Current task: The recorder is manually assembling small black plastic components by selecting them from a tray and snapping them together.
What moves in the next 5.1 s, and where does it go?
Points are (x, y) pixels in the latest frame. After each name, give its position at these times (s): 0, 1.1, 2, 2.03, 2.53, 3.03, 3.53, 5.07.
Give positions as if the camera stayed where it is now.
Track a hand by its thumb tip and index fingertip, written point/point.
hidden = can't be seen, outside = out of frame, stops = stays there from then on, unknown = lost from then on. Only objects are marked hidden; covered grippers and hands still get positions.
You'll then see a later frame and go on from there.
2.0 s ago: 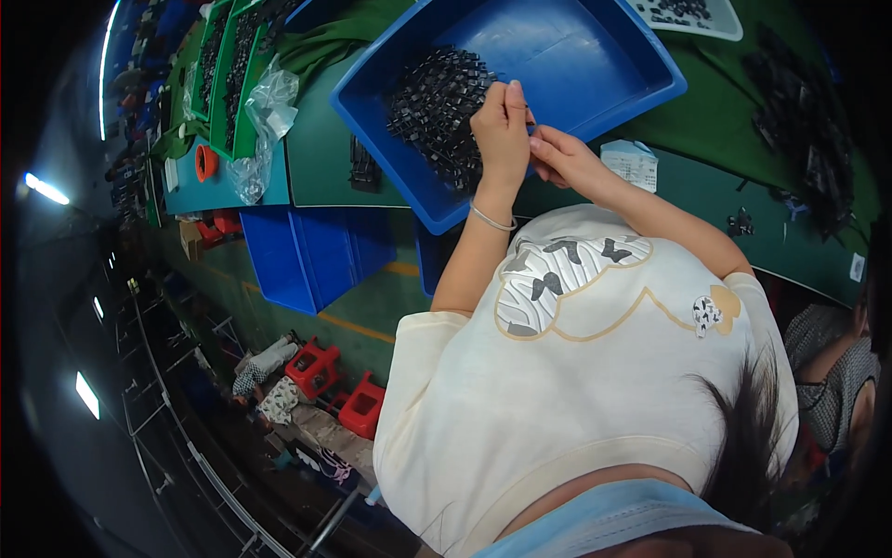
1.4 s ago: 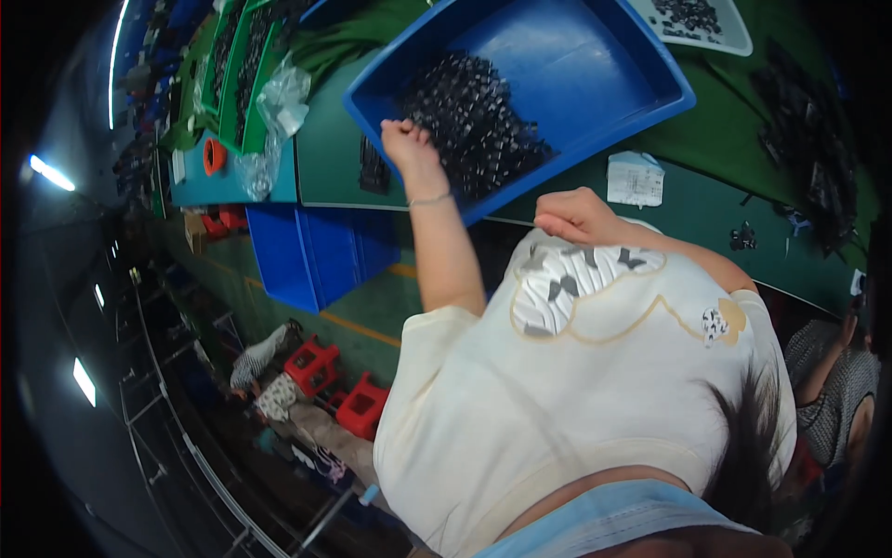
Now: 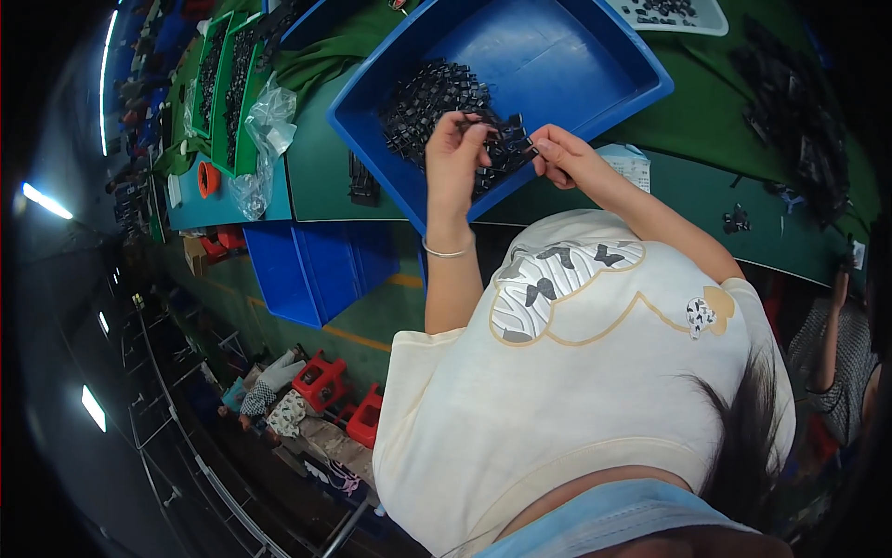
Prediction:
bunch of black plastic parts: (510, 141) (480, 121) (511, 104) (513, 106) (521, 136) (520, 149) (534, 159) hidden
left hand: (482, 125)/(480, 122) (455, 93)/(463, 103) (503, 90)/(517, 107) (505, 91)/(520, 108) (505, 114)/(526, 148) (507, 133)/(527, 173) (524, 131)/(545, 172) (574, 203)/(554, 238)
right hand: (540, 143)/(532, 153) (541, 135)/(546, 156) (526, 89)/(530, 109) (524, 92)/(531, 113) (544, 119)/(555, 146) (559, 131)/(565, 162) (547, 143)/(556, 168) (607, 196)/(640, 208)

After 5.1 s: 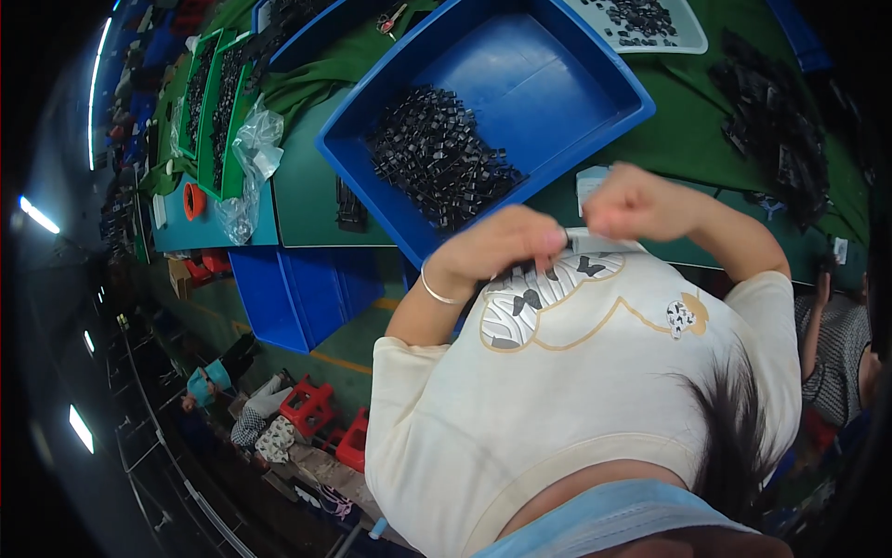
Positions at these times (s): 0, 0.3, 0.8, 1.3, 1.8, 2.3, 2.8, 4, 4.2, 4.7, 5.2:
bunch of black plastic parts: hidden (502, 224) (397, 261) (491, 159) hidden hidden hidden hidden hidden hidden hidden
bunch of black plastic parts: hidden hidden hidden hidden hidden hidden hidden (503, 145) (507, 143) (480, 257) (496, 153)
left hand: (561, 234)/(542, 267) (494, 194)/(488, 239) (405, 209)/(422, 250) (494, 152)/(498, 179) (404, 106)/(433, 131) (379, 123)/(400, 140) (407, 121)/(403, 126) (480, 131)/(473, 144) (451, 136)/(447, 138) (503, 232)/(501, 237) (512, 146)/(501, 158)
right hand: (593, 226)/(624, 234) (598, 199)/(611, 227) (664, 208)/(672, 238) (503, 195)/(512, 201) (492, 163)/(507, 185) (505, 196)/(511, 189) (636, 17)/outside (515, 131)/(530, 151) (515, 129)/(530, 150) (577, 194)/(595, 215) (515, 192)/(522, 195)

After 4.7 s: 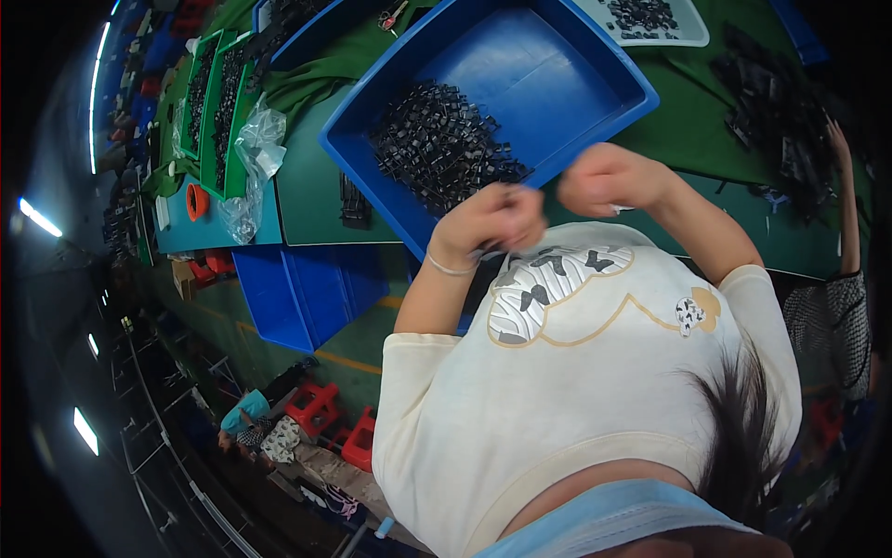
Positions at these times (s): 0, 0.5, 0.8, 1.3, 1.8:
bunch of black plastic parts: (491, 246) (506, 143) (426, 124) (466, 117) hidden
left hand: (515, 220)/(512, 226) (522, 137)/(511, 149) (440, 106)/(452, 120) (469, 102)/(482, 121) (408, 101)/(431, 119)
right hand: (588, 183)/(605, 204) (525, 183)/(532, 186) (520, 233)/(542, 230) (494, 148)/(503, 158) (510, 165)/(519, 177)

